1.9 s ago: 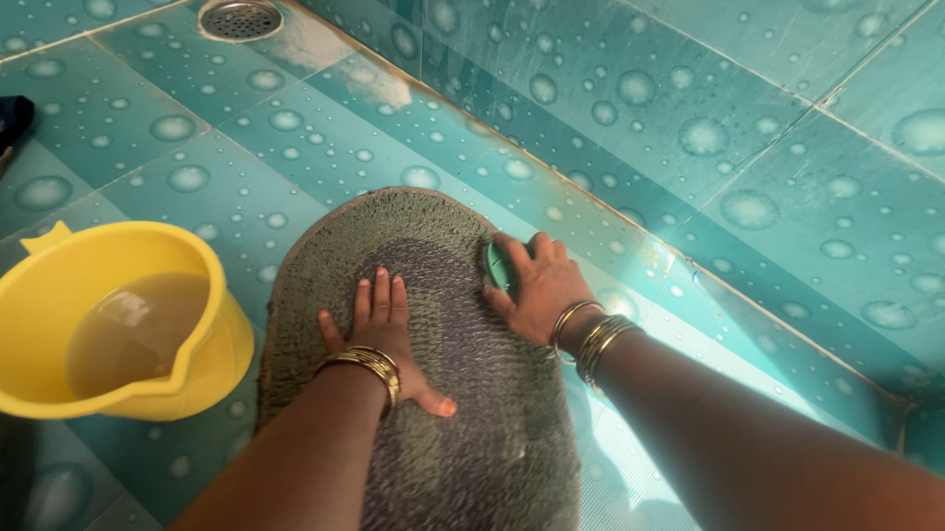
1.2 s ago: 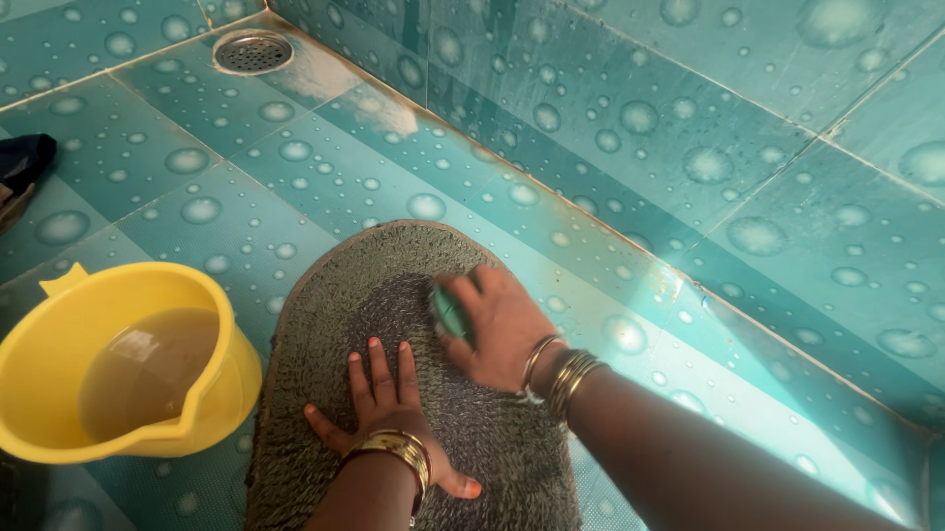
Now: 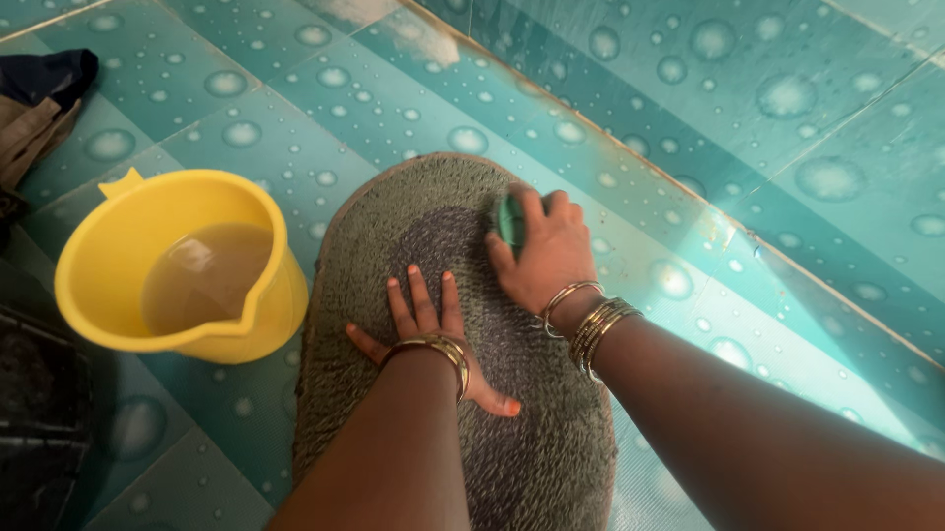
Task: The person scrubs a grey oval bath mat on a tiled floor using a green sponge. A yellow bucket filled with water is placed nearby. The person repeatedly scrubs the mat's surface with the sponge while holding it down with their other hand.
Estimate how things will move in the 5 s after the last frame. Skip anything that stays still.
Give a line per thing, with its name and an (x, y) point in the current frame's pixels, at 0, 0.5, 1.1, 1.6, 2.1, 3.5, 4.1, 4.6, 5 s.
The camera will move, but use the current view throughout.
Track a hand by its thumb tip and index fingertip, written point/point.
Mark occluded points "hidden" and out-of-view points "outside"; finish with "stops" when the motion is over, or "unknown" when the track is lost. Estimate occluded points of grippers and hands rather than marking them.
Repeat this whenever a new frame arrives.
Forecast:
green scrub brush: (515, 221) (538, 237) (503, 260) (556, 229) (547, 221) (486, 321) (488, 282) (494, 248) (588, 214)
grey oval bath mat: (450, 354) (450, 354) (450, 354) (450, 354) (453, 335) (439, 327) (426, 316) stops
left hand: (513, 414)/(443, 274) (515, 410)/(443, 272) (514, 413)/(441, 274) (523, 406)/(443, 277) (562, 378)/(443, 297) (497, 408)/(436, 267) (503, 395)/(435, 260) (506, 394)/(434, 262) (511, 388)/(435, 261)
right hand: (496, 244)/(516, 188) (526, 264)/(540, 206) (489, 292)/(495, 225) (525, 252)/(553, 194) (525, 259)/(540, 191) (482, 360)/(468, 282) (473, 312)/(482, 241) (482, 287)/(496, 217) (557, 240)/(574, 179)

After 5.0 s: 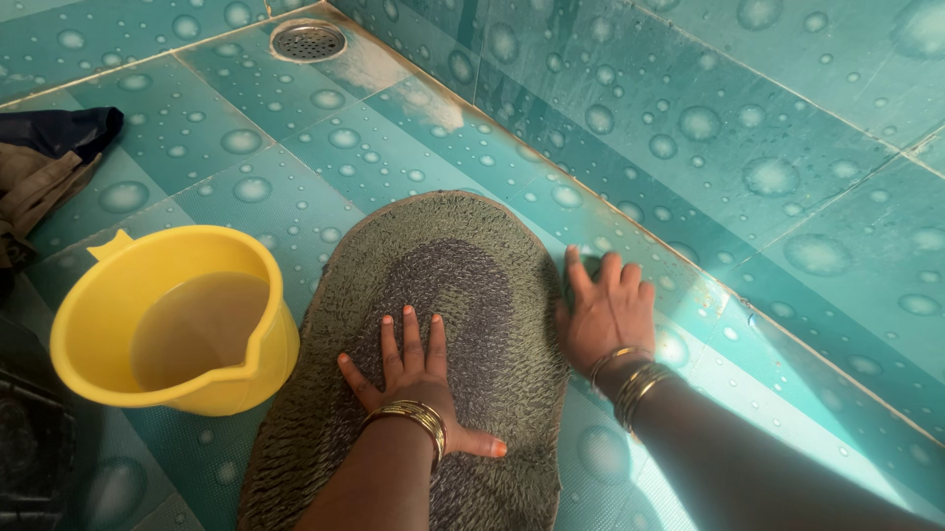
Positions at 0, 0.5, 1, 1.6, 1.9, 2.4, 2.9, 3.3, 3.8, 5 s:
green scrub brush: (582, 283) (535, 298) (535, 279) (551, 322) (505, 317) (564, 299) (494, 336) (513, 385) (513, 385) (486, 339)
grey oval bath mat: (419, 376) (419, 376) (441, 368) (432, 386) stops
small yellow bucket with spout: (174, 320) (174, 320) (174, 320) (174, 320) (174, 320) (174, 320) (174, 320) (174, 320) (174, 327) (191, 309)
left hand: (501, 458)/(431, 319) (505, 456)/(430, 321) (529, 425)/(439, 315) (477, 495)/(443, 324) (481, 499)/(444, 327) (484, 498)/(446, 329) (464, 426)/(445, 335) (336, 256)/(322, 252) (312, 323)/(290, 343) (413, 350)/(386, 261)
right hand: (552, 304)/(569, 246) (508, 323)/(532, 254) (520, 311)/(523, 249) (522, 343)/(549, 282) (490, 349)/(515, 287) (539, 323)/(565, 260) (463, 347)/(498, 299) (469, 253)/(496, 247) (495, 260)/(497, 284) (465, 377)/(479, 309)

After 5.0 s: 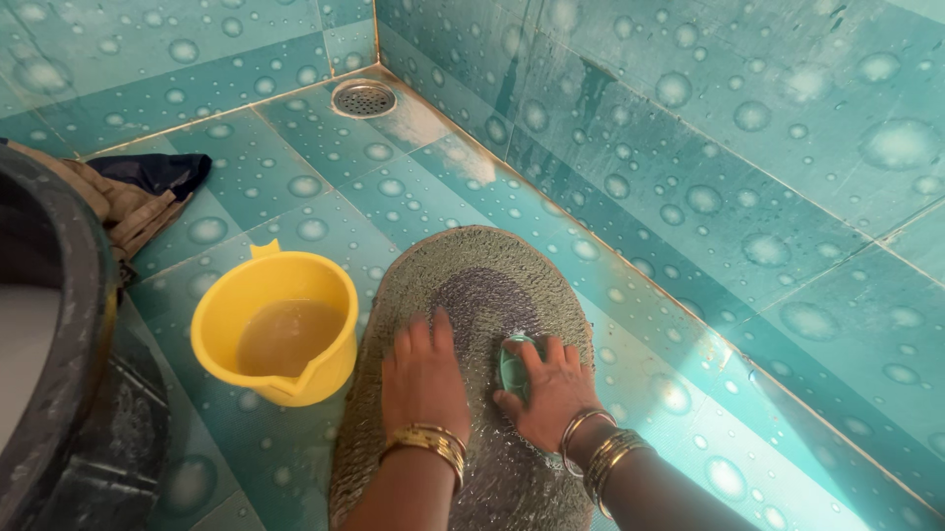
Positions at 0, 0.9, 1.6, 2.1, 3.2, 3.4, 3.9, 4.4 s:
green scrub brush: (517, 370) (472, 420) (545, 377) (603, 372) (548, 369) (542, 375) (495, 407) (519, 378)
grey oval bath mat: (468, 388) (468, 388) (468, 388) (468, 388) (467, 428) (459, 438) (444, 460) (444, 450)
left hand: (455, 376)/(436, 300) (465, 521)/(422, 369) outside/(418, 379) outside/(419, 380) (547, 465)/(465, 349) (545, 501)/(462, 376) outside/(454, 396) outside/(459, 395)
right hand: (497, 402)/(509, 344) (473, 464)/(469, 374) (522, 400)/(539, 338) (573, 390)/(588, 333) (533, 393)/(547, 331) (527, 396)/(539, 339) (489, 426)/(491, 363) (502, 408)/(509, 347)

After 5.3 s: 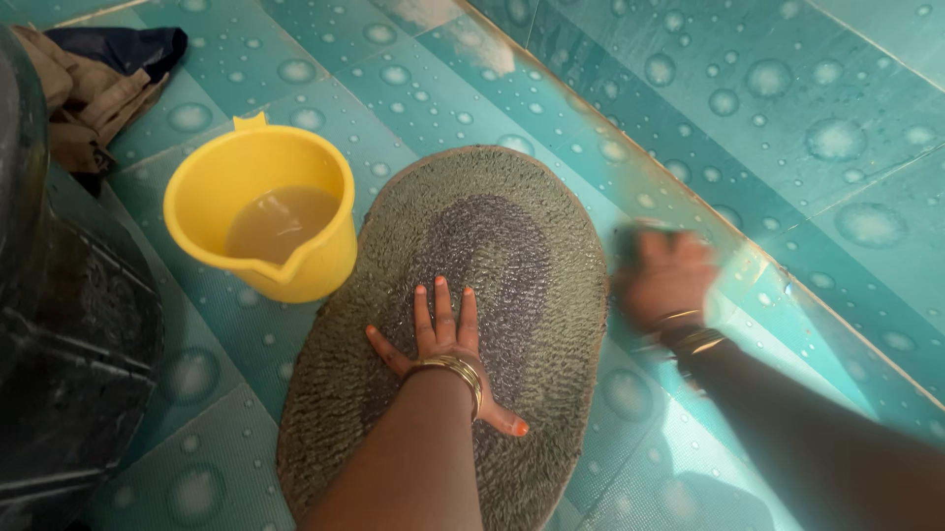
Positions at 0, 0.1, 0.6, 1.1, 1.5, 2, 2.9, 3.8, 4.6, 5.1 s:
green scrub brush: (638, 257) (714, 246) (558, 251) (491, 261) (559, 227) (657, 224) (515, 253) (573, 243) (531, 255) (582, 241)
grey oval bath mat: (452, 348) (452, 348) (452, 348) (452, 348) (452, 348) (452, 348) (482, 343) (469, 321) stops
left hand: (524, 437)/(465, 287) (523, 435)/(463, 288) (519, 430)/(461, 286) (520, 437)/(462, 293) (524, 432)/(461, 284) (525, 436)/(463, 289) (513, 470)/(531, 313) (498, 431)/(463, 280) stops
right hand: (617, 271)/(636, 228) (671, 262)/(695, 216) (546, 282)/(551, 227) (493, 283)/(501, 225) (550, 258)/(558, 201) (619, 245)/(638, 191) (508, 276)/(523, 213) (554, 267)/(567, 208) (525, 285)/(544, 223) (565, 269)/(586, 213)

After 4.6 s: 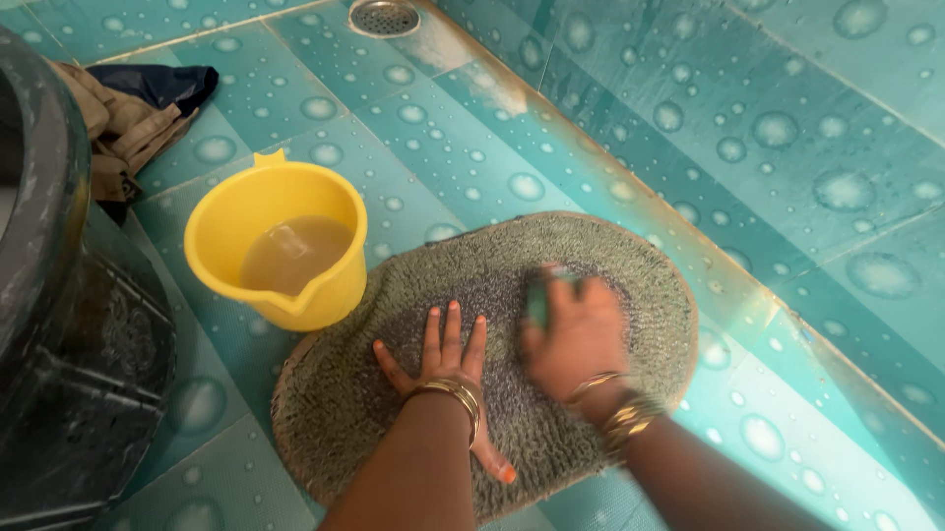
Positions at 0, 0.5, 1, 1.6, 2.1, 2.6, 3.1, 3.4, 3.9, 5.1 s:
green scrub brush: (545, 299) (595, 287) (658, 288) (550, 300) (582, 259) (630, 287) (659, 290) (522, 298) (671, 284) (569, 291)
grey oval bath mat: (483, 363) (483, 363) (483, 363) (480, 370) (460, 390) (460, 379) stops
left hand: (508, 486)/(478, 320) (509, 484)/(477, 320) (511, 484)/(477, 321) (581, 428)/(502, 298) (535, 490)/(482, 335) (535, 493)/(484, 339) (534, 492)/(484, 339) (532, 492)/(482, 334) (536, 489)/(484, 339) (539, 487)/(484, 336)
right hand: (538, 330)/(558, 268) (578, 314)/(599, 259) (628, 315)/(648, 256) (536, 325)/(551, 264) (561, 288)/(584, 226) (604, 309)/(632, 255) (624, 304)/(650, 255) (521, 319)/(550, 269) (646, 303)/(680, 251) (541, 326)/(578, 253)

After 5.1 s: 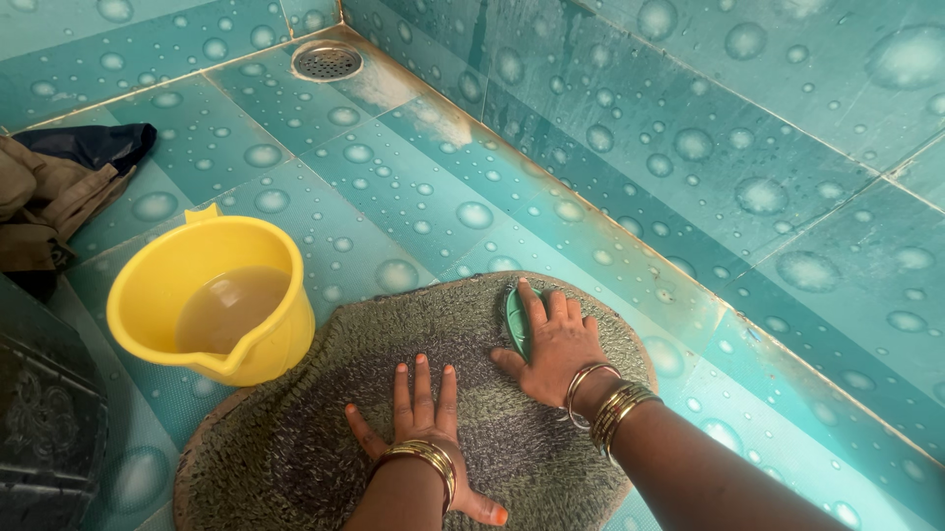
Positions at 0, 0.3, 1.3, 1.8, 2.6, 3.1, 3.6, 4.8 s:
green scrub brush: (521, 320) (521, 317) (567, 300) (541, 272) (493, 269) (464, 308) (493, 292) (460, 368)
grey oval bath mat: (418, 414) (418, 414) (434, 409) (438, 418) (554, 411) stops
left hand: (501, 523)/(442, 370) (501, 527)/(444, 373) (480, 416)/(425, 371) (509, 409)/(467, 340) (581, 436)/(539, 358) (489, 453)/(404, 341) (480, 447)/(406, 325) (426, 471)/(409, 323)
right hand: (496, 357)/(528, 281) (501, 349)/(528, 281) (541, 330)/(577, 268) (518, 302)/(551, 234) (474, 310)/(505, 231) (454, 339)/(473, 263) (471, 334)/(500, 251) (458, 398)/(464, 326)

